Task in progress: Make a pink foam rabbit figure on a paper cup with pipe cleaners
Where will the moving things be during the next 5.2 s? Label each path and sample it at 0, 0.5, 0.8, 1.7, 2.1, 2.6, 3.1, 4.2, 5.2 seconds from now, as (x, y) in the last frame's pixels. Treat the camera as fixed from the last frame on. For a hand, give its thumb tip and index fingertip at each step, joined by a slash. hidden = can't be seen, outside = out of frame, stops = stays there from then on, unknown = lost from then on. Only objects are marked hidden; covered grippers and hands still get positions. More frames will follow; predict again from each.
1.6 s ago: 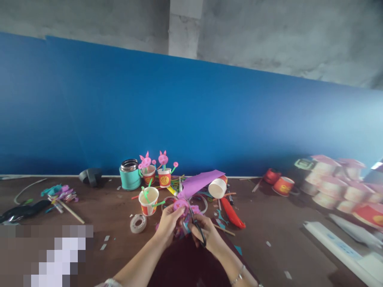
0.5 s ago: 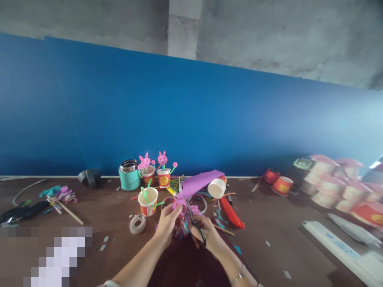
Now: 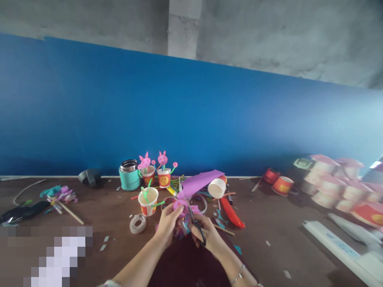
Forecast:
black-handled scissors: (194, 221) (194, 221) (195, 222) (200, 219) (203, 216) (205, 203) (201, 199) (204, 202) (191, 226)
round pink foam cutout: (180, 206) (181, 208) (182, 210) (167, 224) (161, 236) (154, 229) stops
pink foam scrap: hidden hidden hidden hidden hidden hidden hidden (188, 207) (174, 195)
left hand: (184, 204)/(183, 212) (186, 206)/(185, 213) (186, 208)/(184, 215) (169, 225)/(172, 217) (153, 239)/(163, 220) outside/(191, 259) (174, 257)/(185, 250) (188, 214)/(186, 203) (171, 198)/(170, 203)
right hand: (186, 223)/(189, 229) (188, 223)/(187, 226) (187, 224)/(189, 229) (192, 215)/(194, 218) (195, 208)/(197, 214) (203, 210)/(202, 203) (201, 206)/(198, 199) (195, 199)/(200, 196) (192, 238)/(191, 238)

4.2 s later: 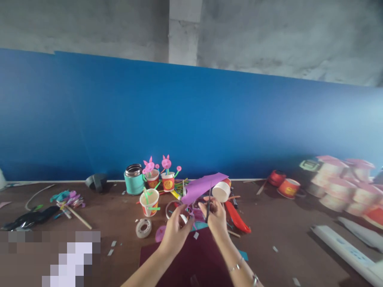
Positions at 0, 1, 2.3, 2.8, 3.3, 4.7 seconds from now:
black-handled scissors: (208, 207) (196, 231) (194, 222) (194, 222) (199, 214) (192, 222)
pink foam scrap: (193, 212) (178, 200) (183, 204) (182, 205) (189, 210) (182, 204)
left hand: (192, 219)/(190, 208) (176, 203)/(174, 208) (180, 204)/(178, 215) (182, 206)/(177, 215) (190, 212)/(185, 217) (186, 207)/(180, 218)
right hand: (199, 203)/(204, 200) (198, 244)/(196, 244) (183, 224)/(186, 226) (183, 224)/(187, 228) (189, 215)/(190, 217) (181, 224)/(186, 225)

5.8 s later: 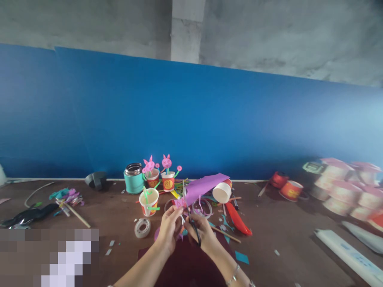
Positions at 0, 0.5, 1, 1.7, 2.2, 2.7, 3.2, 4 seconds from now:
black-handled scissors: (192, 222) (192, 222) (191, 222) (192, 221) (203, 210) (198, 215) (192, 225) (192, 225)
pink foam scrap: (181, 203) (181, 203) (180, 202) (180, 203) (191, 210) (185, 203) stops
left hand: (183, 206)/(180, 216) (181, 205)/(179, 214) (180, 204)/(178, 213) (179, 204)/(178, 212) (194, 215)/(188, 217) (184, 205)/(181, 212) (182, 205)/(178, 212) (182, 207)/(177, 213)
right hand: (180, 224)/(187, 229) (179, 224)/(187, 229) (179, 224)/(186, 230) (182, 223)/(187, 228) (195, 211)/(198, 221) (190, 216)/(191, 218) (182, 226)/(185, 230) (183, 229)/(184, 232)

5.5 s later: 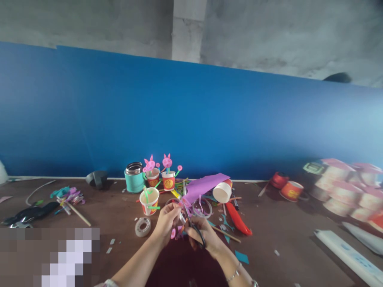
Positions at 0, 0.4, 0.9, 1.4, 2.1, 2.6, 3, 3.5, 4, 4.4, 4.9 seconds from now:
pink foam scrap: (185, 204) (185, 204) (186, 205) (186, 206) (186, 209) (187, 211) (186, 212) (185, 214) (186, 215) (186, 224) (188, 222)
left hand: (182, 206)/(178, 213) (183, 207)/(179, 213) (184, 207)/(179, 214) (184, 209)/(180, 214) (185, 212)/(180, 216) (184, 213)/(179, 216) (183, 216)/(178, 216) (181, 219)/(179, 218) (179, 221)/(177, 220) (181, 228)/(179, 229) unknown
right hand: (183, 227)/(185, 232) (182, 227)/(185, 232) (182, 227)/(185, 231) (182, 227)/(185, 231) (184, 227)/(188, 234) (186, 230)/(188, 234) (186, 233)/(189, 238) (186, 237)/(190, 240) (189, 239)/(191, 242) (185, 224)/(189, 225) (187, 221)/(189, 225)

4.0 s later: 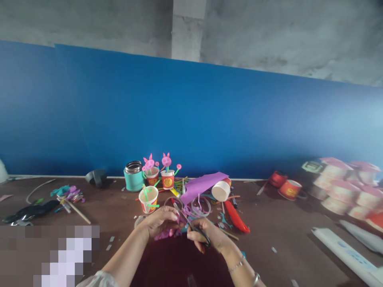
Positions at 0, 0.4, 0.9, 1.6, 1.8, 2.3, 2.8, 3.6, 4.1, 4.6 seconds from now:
black-handled scissors: (191, 226) (195, 221) (195, 218) (197, 213) (197, 214) (193, 218) stops
pink foam scrap: (184, 213) (185, 222) (187, 219) (188, 212) (189, 215) (184, 203) stops
left hand: (178, 219)/(176, 218) (180, 225)/(178, 226) unknown
right hand: (187, 236)/(190, 239) (184, 221)/(188, 222) (186, 219)/(188, 222) (189, 215)/(191, 220) (190, 217)/(192, 221) (183, 220)/(186, 221) (181, 224)/(186, 224) stops

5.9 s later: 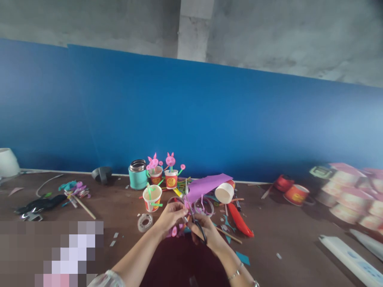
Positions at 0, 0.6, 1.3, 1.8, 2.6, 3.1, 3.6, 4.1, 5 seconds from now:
black-handled scissors: (195, 222) (195, 222) (197, 221) (201, 215) (195, 219) (195, 221) stops
pink foam scrap: (188, 205) (188, 208) (189, 212) (192, 217) (187, 205) stops
right hand: (186, 224)/(189, 228) (186, 227)/(190, 230) (187, 223)/(191, 226) (191, 217)/(195, 219) (188, 222)/(188, 223) (187, 225)/(188, 226) stops

